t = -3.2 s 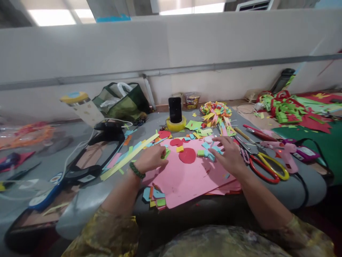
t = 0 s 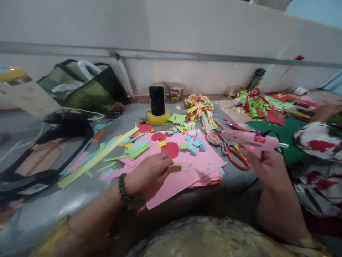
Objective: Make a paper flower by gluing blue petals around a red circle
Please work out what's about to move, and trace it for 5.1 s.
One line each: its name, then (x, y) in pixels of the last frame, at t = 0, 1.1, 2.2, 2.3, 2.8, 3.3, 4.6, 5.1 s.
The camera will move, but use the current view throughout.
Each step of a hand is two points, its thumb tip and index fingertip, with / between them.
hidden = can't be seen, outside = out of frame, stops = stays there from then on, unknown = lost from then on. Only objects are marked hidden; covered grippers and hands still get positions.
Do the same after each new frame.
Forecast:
small green paper strip: (175, 168) (179, 152) (176, 155) (177, 155) (177, 158) (179, 161) hidden hidden
left hand: (172, 166)/(171, 171) (170, 159)/(172, 166) (176, 157)/(173, 164) (177, 157)/(175, 164) (177, 158)/(176, 166) (176, 162)/(178, 168) (147, 149)/(149, 146) (193, 142)/(193, 143)
right hand: (239, 147)/(237, 150) (178, 165)/(172, 166) (176, 159)/(180, 165) (176, 157)/(182, 164) (177, 157)/(183, 163) (178, 159)/(183, 152) (202, 135)/(200, 138) (192, 138)/(190, 141)

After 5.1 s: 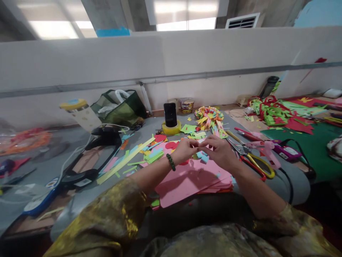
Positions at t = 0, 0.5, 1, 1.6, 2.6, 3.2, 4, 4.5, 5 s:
pink hot glue gun: (266, 148) (266, 148) (266, 148) (266, 148) (266, 148) (266, 148) (266, 148) (266, 148) (238, 156)
small green paper strip: hidden hidden hidden hidden (157, 153) (166, 148) (161, 156) (180, 173) (184, 171)
left hand: (202, 150)/(202, 151) (188, 140)/(189, 139) (153, 159)/(153, 164) (158, 163)/(158, 162) (159, 153)/(149, 160) (168, 154)/(163, 150) (163, 152)/(157, 155) (183, 171)/(180, 171) (181, 176)/(184, 180)
right hand: (200, 146)/(199, 149) (278, 165)/(279, 158) (236, 166)/(233, 165) (217, 169)/(213, 167) (211, 172)/(207, 170) (196, 173)/(192, 171) (214, 173)/(210, 172) (271, 157)/(277, 167) unknown

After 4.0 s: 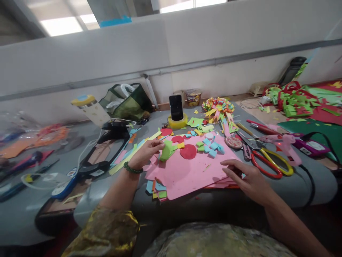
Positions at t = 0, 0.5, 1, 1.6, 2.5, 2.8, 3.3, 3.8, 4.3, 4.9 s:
pink hot glue gun: (284, 143) (284, 143) (247, 151) (210, 159) (246, 161) (299, 137) (288, 144) stops
small green paper strip: (167, 150) (187, 167) (191, 165) (189, 166) (187, 164) (187, 155) (190, 154) (196, 162) stops
left hand: (169, 146)/(163, 149) (189, 165)/(186, 165) (187, 170)/(190, 173) (186, 170)/(189, 174) (186, 167)/(189, 161) (186, 157)/(184, 161) (191, 155)/(186, 161) (199, 162)/(192, 169) (198, 163)/(196, 170) (198, 166)/(199, 172)
right hand: (223, 168)/(219, 166) (290, 153)/(297, 164) unknown

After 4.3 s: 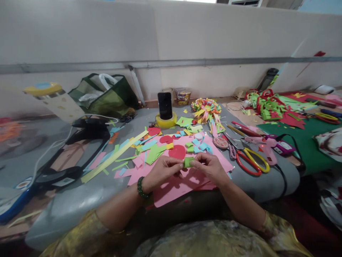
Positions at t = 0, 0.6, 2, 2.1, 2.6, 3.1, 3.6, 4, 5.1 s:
small green paper strip: (188, 163) (188, 165) (200, 146) hidden hidden hidden hidden hidden hidden
left hand: (188, 166)/(186, 173) (188, 168)/(189, 174) (150, 147)/(146, 151) (152, 150)/(146, 154) (152, 151)/(149, 155) (146, 147)/(145, 150) (145, 143)/(146, 140) (189, 149)/(191, 136) (160, 150)/(158, 146)
right hand: (189, 161)/(195, 166) (187, 163)/(194, 161) (202, 149)/(199, 142) (203, 147)/(201, 140) (209, 138)/(205, 135) (202, 137)/(207, 139) (199, 134)/(197, 138) (196, 139)/(198, 147) (281, 163)/(281, 159)

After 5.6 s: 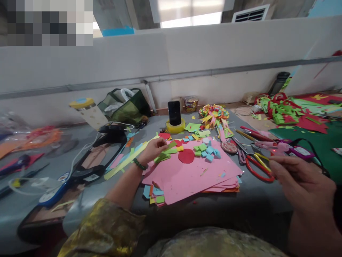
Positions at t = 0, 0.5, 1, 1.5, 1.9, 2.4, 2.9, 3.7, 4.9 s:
pink hot glue gun: (279, 148) (281, 151) (253, 156) (211, 172) (211, 172) (284, 143) (282, 150) stops
small green paper strip: (170, 146) (190, 172) (189, 172) (189, 173) (190, 172) (181, 160) (182, 152) (186, 159) (192, 161)
left hand: (170, 147)/(166, 149) (187, 172)/(189, 177) (183, 173)/(187, 176) (183, 173)/(186, 179) (183, 173)/(186, 178) (184, 161)/(182, 163) (186, 155)/(178, 158) (188, 155)/(184, 160) (191, 163)/(191, 168)
right hand: (267, 161)/(269, 161) (271, 156)/(285, 163) (241, 161)/(241, 164) (207, 177)/(214, 185) (208, 179)/(221, 190) (268, 149)/(275, 154) (273, 154)/(287, 160) (188, 165)/(186, 169) (190, 160)/(195, 156)

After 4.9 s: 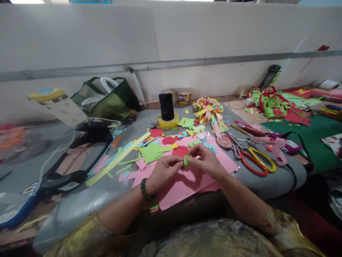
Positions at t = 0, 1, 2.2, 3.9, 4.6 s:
pink hot glue gun: (276, 146) (276, 146) (276, 146) (276, 146) (217, 163)
left hand: (186, 163)/(187, 168) (152, 142)/(153, 144) (153, 146)/(150, 148) (181, 167)/(177, 165) (176, 168)/(176, 168)
right hand: (186, 159)/(191, 155) (204, 144)/(201, 142) (204, 139)/(202, 138) (272, 148)/(287, 156) (212, 170)/(212, 175)

